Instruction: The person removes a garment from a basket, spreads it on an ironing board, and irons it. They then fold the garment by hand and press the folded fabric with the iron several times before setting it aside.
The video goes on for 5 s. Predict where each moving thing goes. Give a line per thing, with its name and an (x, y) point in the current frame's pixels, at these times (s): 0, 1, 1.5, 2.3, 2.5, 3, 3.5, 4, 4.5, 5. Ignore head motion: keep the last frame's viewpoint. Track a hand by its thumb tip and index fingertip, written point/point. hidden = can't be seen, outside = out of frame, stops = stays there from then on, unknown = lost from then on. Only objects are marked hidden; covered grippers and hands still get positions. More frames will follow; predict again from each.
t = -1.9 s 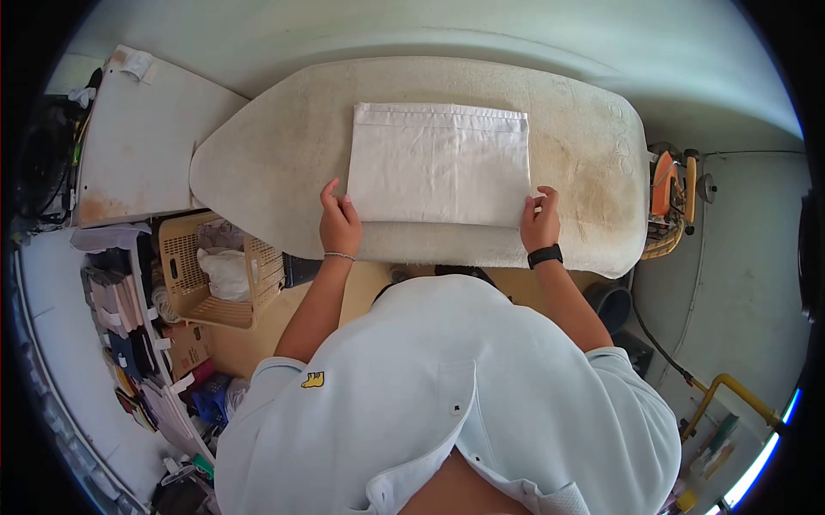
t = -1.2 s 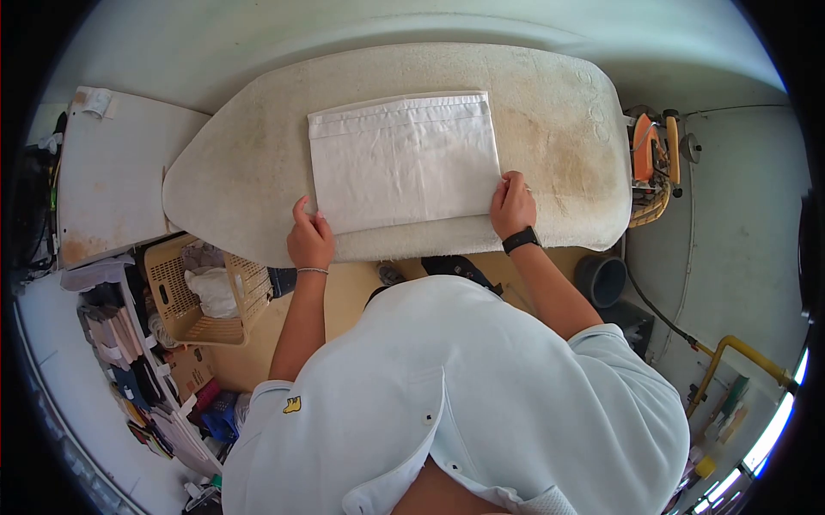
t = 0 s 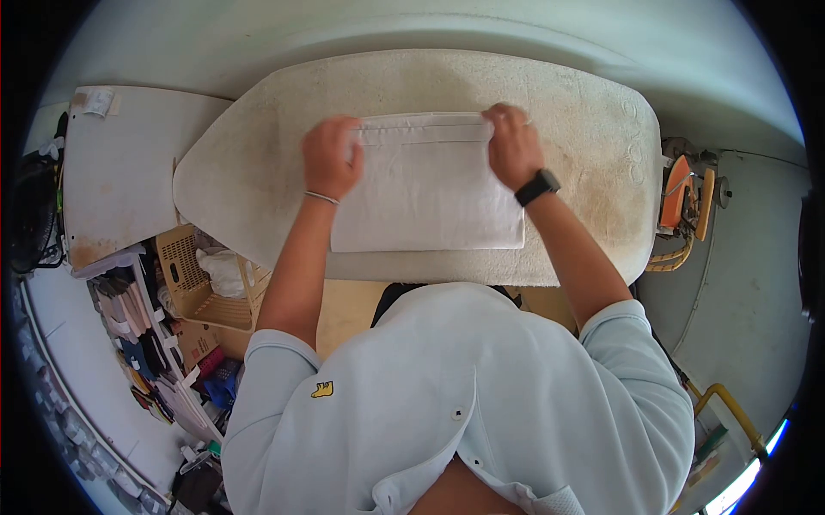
orange iron with wooden handle: (685, 197) (684, 190) (683, 224) (338, 183) (349, 252) (506, 201) (447, 183) (526, 148) (414, 146) (373, 231)
left hand: (356, 137)/(344, 112) (331, 254)/(302, 234) (298, 302)/(282, 296) (325, 358)/(314, 351) (319, 351)/(312, 342) (289, 307)/(284, 298) (286, 223)/(278, 188) (360, 167)/(340, 119) (273, 219)/(256, 190) (254, 260)/(246, 240)
right hand: (490, 135)/(486, 111) (698, 190)/(709, 185) (699, 224)/(696, 227) (323, 184)/(334, 164) (347, 264)/(340, 241) (510, 190)/(521, 186) (440, 181)/(461, 144) (536, 131)/(547, 124) (415, 140)/(412, 115) (370, 243)/(365, 216)

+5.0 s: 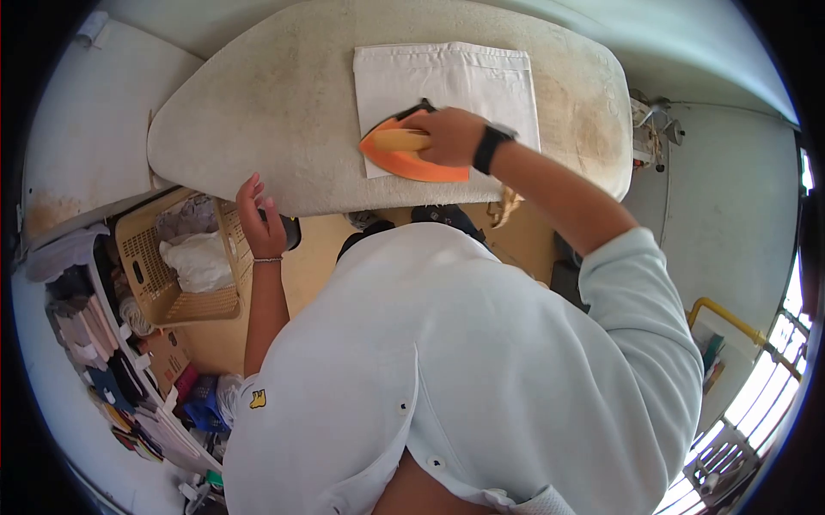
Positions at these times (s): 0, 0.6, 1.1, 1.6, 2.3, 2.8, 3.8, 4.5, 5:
orange iron with wooden handle: (412, 147) (569, 124) (595, 116) (595, 116) (595, 116) (593, 116) (381, 84) (543, 75) (405, 156)
left hand: (268, 193)/(256, 173) (353, 58)/(345, 51) (355, 56)/(338, 52) (350, 57)/(337, 53) (371, 156)/(360, 150) (362, 167)/(342, 159) (333, 319)/(323, 319) (319, 309)/(312, 304) (305, 287)/(298, 284)
right hand: (425, 147)/(411, 127) (588, 112)/(592, 108) (519, 59)/(515, 50) (521, 55)/(518, 48) (539, 134)/(544, 131) (609, 110)/(628, 105) (362, 82)/(372, 72) (541, 52)/(548, 62) (406, 157)/(394, 137)

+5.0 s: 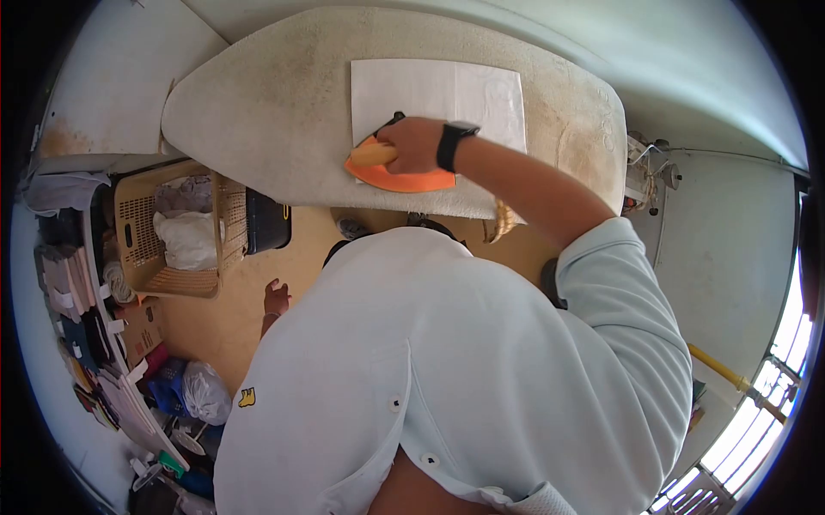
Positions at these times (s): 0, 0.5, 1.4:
orange iron with wooden handle: (397, 162) (524, 118) (620, 190)
left hand: (285, 282)/(279, 278) (274, 292)/(268, 285) (350, 171)/(333, 162)
right hand: (394, 158)/(388, 139) (532, 95)/(537, 105) (635, 170)/(640, 160)

